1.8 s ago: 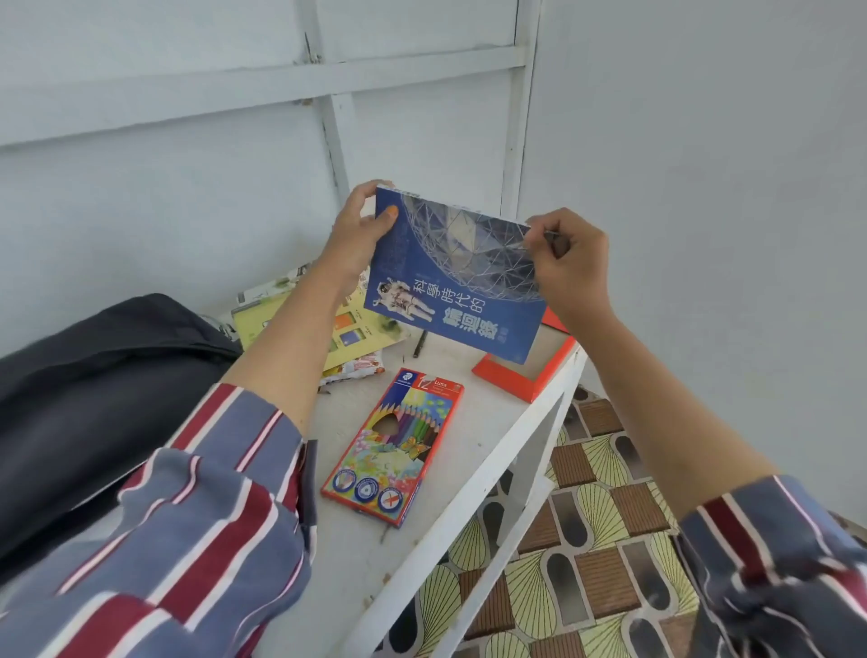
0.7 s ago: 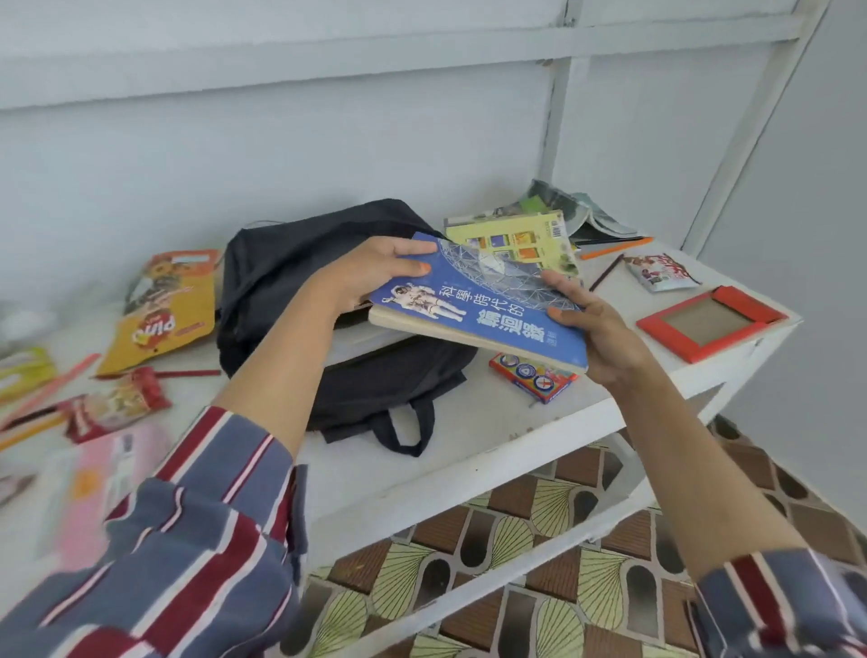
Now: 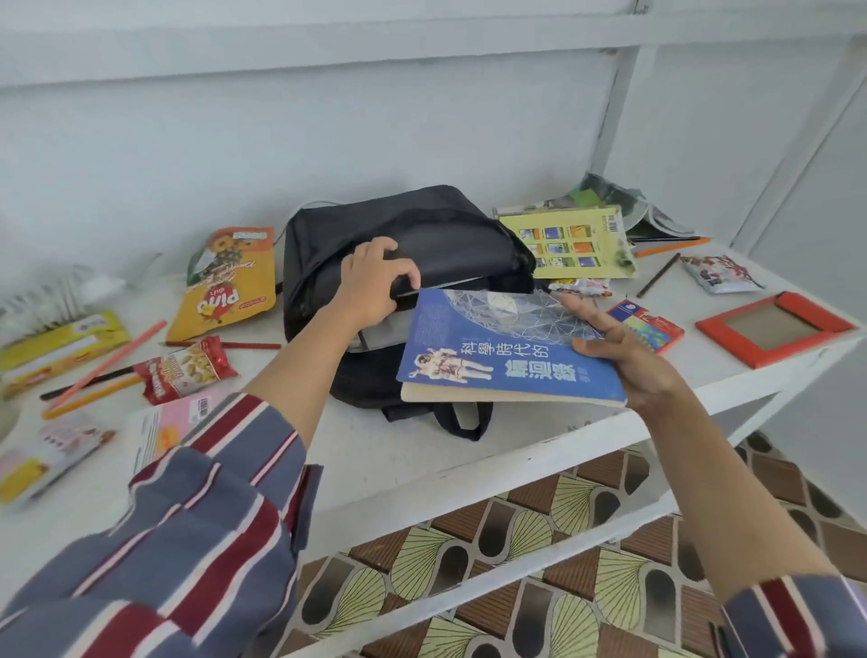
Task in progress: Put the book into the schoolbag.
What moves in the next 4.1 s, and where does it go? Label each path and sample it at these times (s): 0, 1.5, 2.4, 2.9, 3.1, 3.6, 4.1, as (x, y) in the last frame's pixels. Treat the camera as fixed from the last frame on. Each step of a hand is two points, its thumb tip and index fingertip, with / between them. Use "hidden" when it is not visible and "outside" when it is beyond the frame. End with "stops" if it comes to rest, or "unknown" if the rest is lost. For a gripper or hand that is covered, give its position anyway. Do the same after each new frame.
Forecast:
blue book with astronaut cover: (512, 347) (436, 277) (423, 270) (418, 271) (419, 271) hidden hidden
black backpack: (400, 292) (415, 312) (418, 312) (417, 312) (418, 312) (470, 225) (470, 225)
left hand: (384, 296)/(410, 287) (401, 248)/(416, 218) (404, 247)/(417, 215) (404, 243)/(417, 217) (403, 244)/(416, 217) (445, 224)/(437, 240) (597, 184)/(589, 195)
right hand: (586, 348)/(557, 298) (439, 310)/(432, 277) (427, 283)/(425, 261) (430, 282)/(425, 263) (431, 280)/(425, 261) (498, 291)/(474, 276) (676, 213)/(668, 192)

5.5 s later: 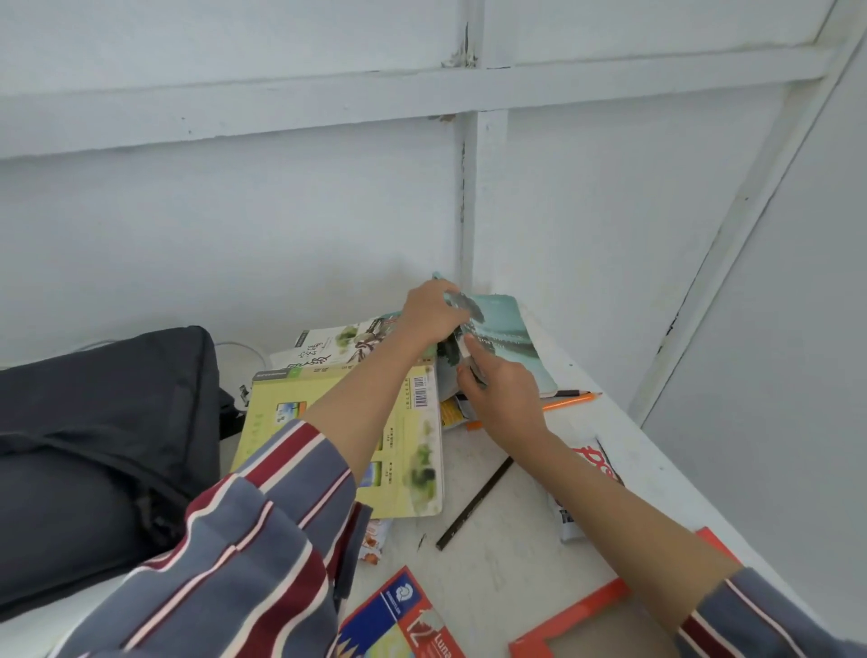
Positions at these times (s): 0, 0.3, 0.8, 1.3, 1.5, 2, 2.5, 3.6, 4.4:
teal book with tree cover: (490, 339) (489, 340) (475, 325) (470, 323) (470, 322) (470, 318) (475, 310) (463, 266) (374, 260)
left hand: (464, 308)/(458, 284) (460, 307)/(465, 300) (448, 296)/(447, 304) (449, 288)/(455, 297) (447, 286)/(452, 298) (444, 283)/(443, 291) (447, 300)/(460, 290) (437, 263)/(433, 210) (312, 302)/(305, 206)
right hand: (465, 360)/(465, 326) (461, 363)/(458, 330) (461, 349)/(459, 316) (461, 345)/(460, 310) (459, 343)/(458, 307) (455, 342)/(453, 301) (441, 355)/(445, 311) (541, 413)/(528, 405) (431, 317)/(454, 244)

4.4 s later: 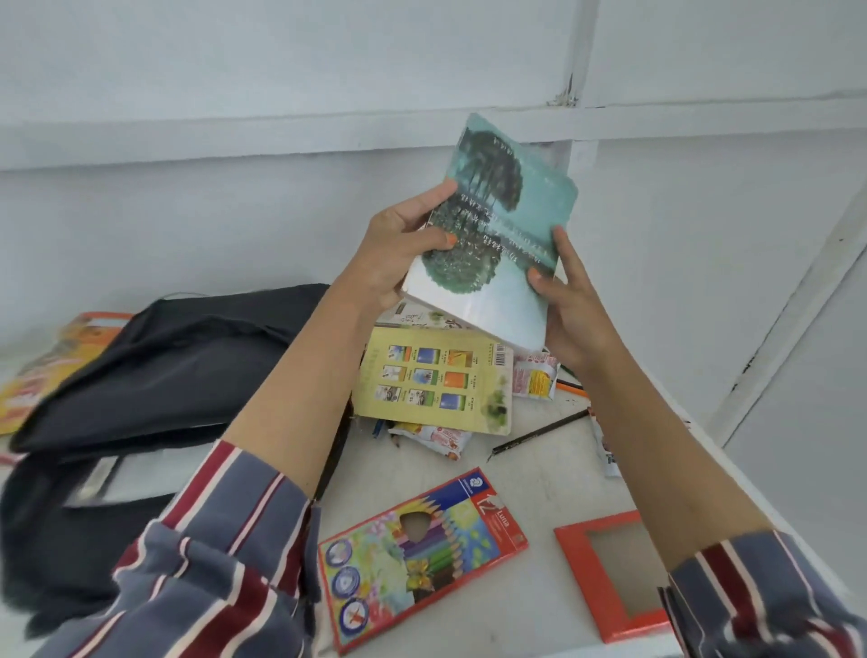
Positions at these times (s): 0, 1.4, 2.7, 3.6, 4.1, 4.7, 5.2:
teal book with tree cover: (490, 233) (199, 560) (231, 413) (229, 396) (229, 388) (233, 383) (216, 396)
black backpack: (156, 427) (170, 442) (161, 454) (162, 453) (161, 452) (166, 451) (176, 450)
left hand: (451, 251)/(454, 191) (155, 442)/(202, 419) (157, 376)/(178, 340) (145, 376)/(172, 340) (145, 374)/(171, 340) (145, 373)/(170, 342) (147, 392)/(178, 370)
right hand: (525, 276)/(547, 230) (203, 602)/(259, 478) (242, 425)/(281, 373) (242, 419)/(251, 384) (236, 400)/(241, 374) (251, 391)/(249, 369) (243, 423)/(234, 395)

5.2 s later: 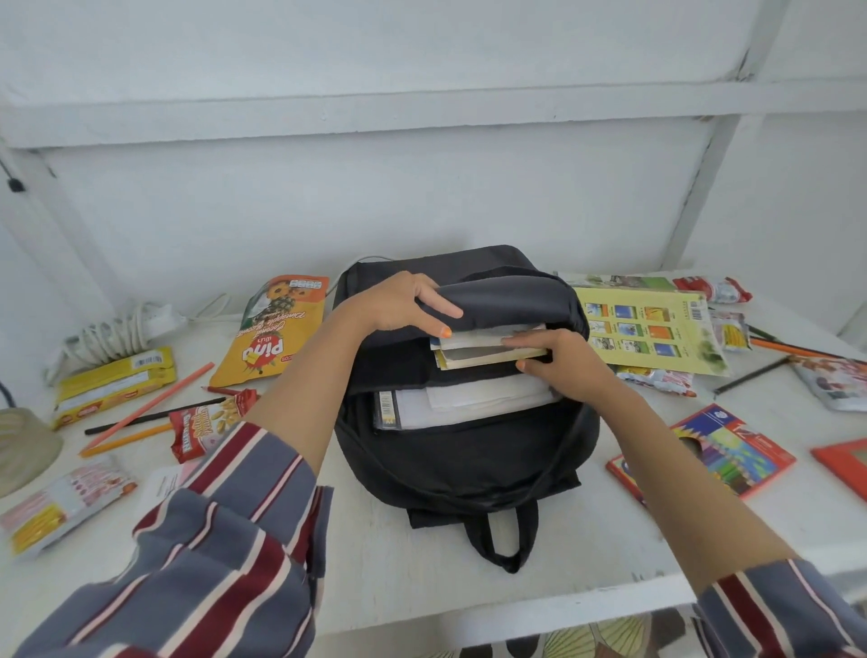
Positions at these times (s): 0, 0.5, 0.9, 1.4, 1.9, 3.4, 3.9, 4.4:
thick yellow book: (646, 328) (646, 328) (646, 328) (635, 331) (629, 333) (651, 318) (669, 305) (674, 305)
left hand: (451, 329)/(462, 312) (490, 305)/(476, 323) (615, 259)/(597, 240) (598, 293)/(570, 287) (577, 283)/(543, 268) (585, 258)/(566, 240) (591, 248)/(577, 230) (603, 272)/(577, 238)
right hand: (517, 360)/(500, 337) (558, 364)/(538, 342) (720, 300)/(716, 270) (716, 298)/(705, 277) (698, 296)/(696, 291) (726, 274)/(723, 275) (749, 259)/(750, 260) (757, 256)/(748, 246)

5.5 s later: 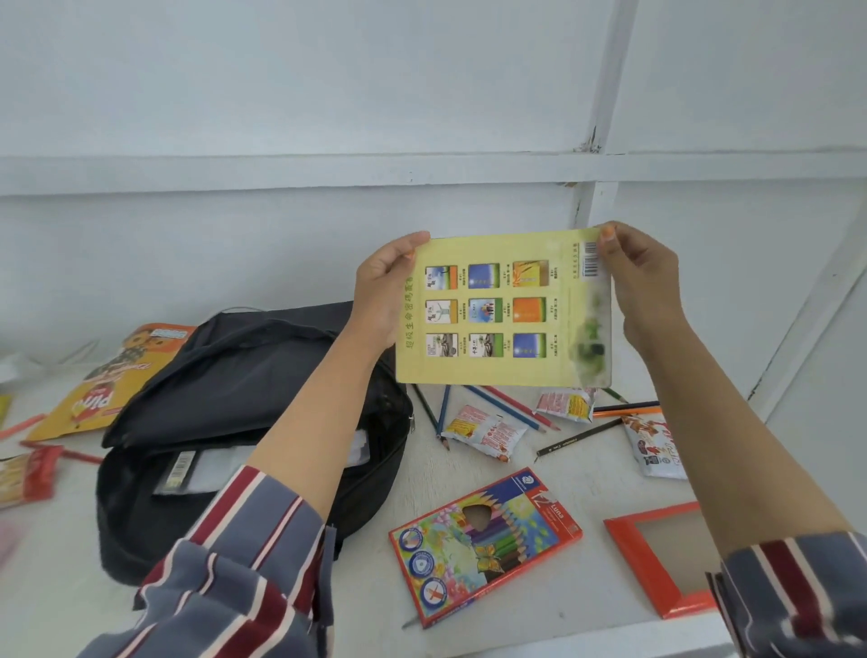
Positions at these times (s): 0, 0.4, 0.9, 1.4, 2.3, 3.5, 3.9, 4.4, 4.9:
thick yellow book: (504, 309) (413, 334) (274, 452) (323, 525) (318, 439) (304, 396) (302, 401) (313, 391) (308, 384)
black backpack: (251, 427) (251, 427) (251, 427) (265, 433) (268, 442) (264, 441) (267, 441) stops
left hand: (412, 258)/(431, 242) (325, 262)/(339, 247) (219, 411)/(237, 358) (202, 430)/(244, 429) (244, 381)/(269, 346) (246, 362)/(267, 334) stops
right hand: (603, 224)/(592, 232) (484, 294)/(477, 282) (337, 477)/(358, 408) (390, 524)/(390, 476) (372, 445)/(384, 400) (293, 412)/(340, 388) (289, 431)/(338, 386) (305, 413)/(341, 375) (292, 390)/(336, 363)

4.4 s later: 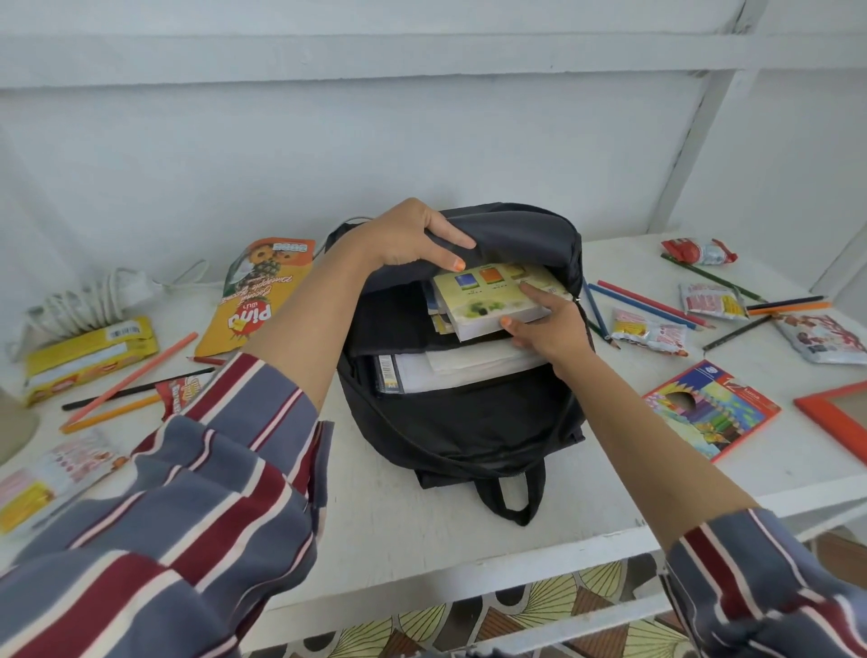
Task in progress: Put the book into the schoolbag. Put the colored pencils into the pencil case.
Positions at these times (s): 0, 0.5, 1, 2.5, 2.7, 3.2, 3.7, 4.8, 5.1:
thick yellow book: (499, 296) (487, 290) (478, 287) (481, 309) (486, 313) hidden hidden hidden hidden
left hand: (465, 266)/(477, 241) (464, 265)/(476, 241) (463, 265)/(473, 244) (461, 330)/(476, 305) (467, 335)/(479, 312) (477, 324)/(481, 323) (481, 336)/(483, 339) (735, 391)/(727, 333) (757, 423)/(717, 341)
right hand: (501, 316)/(521, 280) (479, 295)/(507, 269) (480, 287)/(508, 269) (501, 309)/(502, 301) (503, 315)/(502, 303) (510, 322)/(510, 303) (519, 346)/(510, 313) (829, 382)/(795, 337) outside/(835, 364)

